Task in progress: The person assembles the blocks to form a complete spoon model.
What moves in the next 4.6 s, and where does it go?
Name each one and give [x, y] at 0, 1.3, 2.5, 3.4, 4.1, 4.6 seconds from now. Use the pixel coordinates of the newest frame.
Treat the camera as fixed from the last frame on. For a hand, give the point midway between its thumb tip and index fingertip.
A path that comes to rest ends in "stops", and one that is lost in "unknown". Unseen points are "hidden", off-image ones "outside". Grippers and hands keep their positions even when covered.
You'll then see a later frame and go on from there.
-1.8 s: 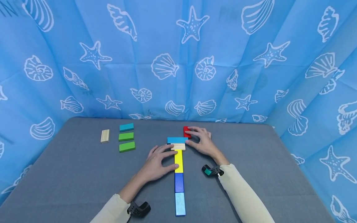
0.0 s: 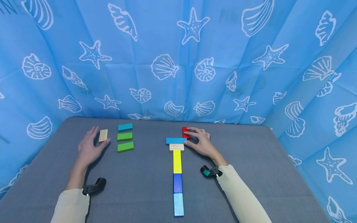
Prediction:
natural wood block: [103, 136] [105, 138] [129, 130] [162, 131] [166, 132] [166, 132]
left hand: [107, 133] [110, 138] [134, 130] [167, 132] [171, 131] [170, 131]

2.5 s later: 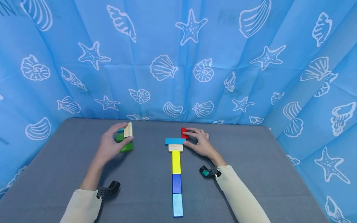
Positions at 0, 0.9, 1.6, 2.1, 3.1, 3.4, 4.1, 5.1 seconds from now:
natural wood block: [128, 130] [161, 132] [165, 132] stops
left hand: [133, 131] [166, 132] [170, 132] [169, 131] [152, 135] [137, 134] [124, 142] [127, 148]

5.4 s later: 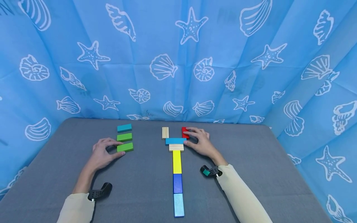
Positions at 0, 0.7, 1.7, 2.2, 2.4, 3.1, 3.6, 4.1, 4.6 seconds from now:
green block: [125, 147] [131, 143] [159, 140] [171, 133] [174, 133] [176, 133] stops
left hand: [127, 148] [134, 144] [161, 141] [173, 133] [176, 133] [178, 133] [178, 134] [178, 134] [168, 133]

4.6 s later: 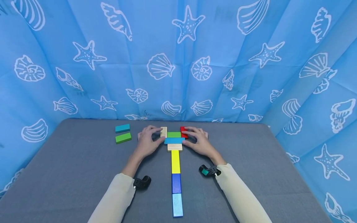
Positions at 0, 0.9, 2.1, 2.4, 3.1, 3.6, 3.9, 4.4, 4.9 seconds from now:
green block: [123, 138] [123, 138] [124, 137] [123, 137] [124, 138] [127, 136] [129, 134] [139, 130] [159, 126]
left hand: [167, 133] [129, 135] [126, 137] [126, 137] [126, 137] [128, 136] [131, 134] [142, 131] [162, 126]

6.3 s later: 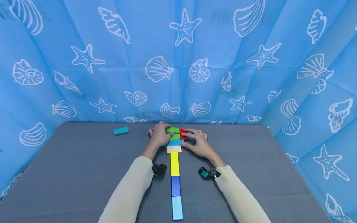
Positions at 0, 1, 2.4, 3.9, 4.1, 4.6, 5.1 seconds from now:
short teal block: [121, 131] [121, 131] [121, 130] [155, 125] [163, 125] [170, 125] [172, 125]
left hand: [176, 129] [174, 129] [122, 129] [157, 124] [165, 124] [173, 124] [174, 124]

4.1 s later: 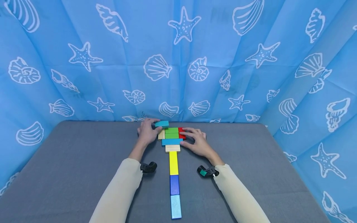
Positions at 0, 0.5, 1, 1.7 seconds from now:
short teal block: [162, 124] [169, 124] stops
left hand: [164, 123] [171, 123] stops

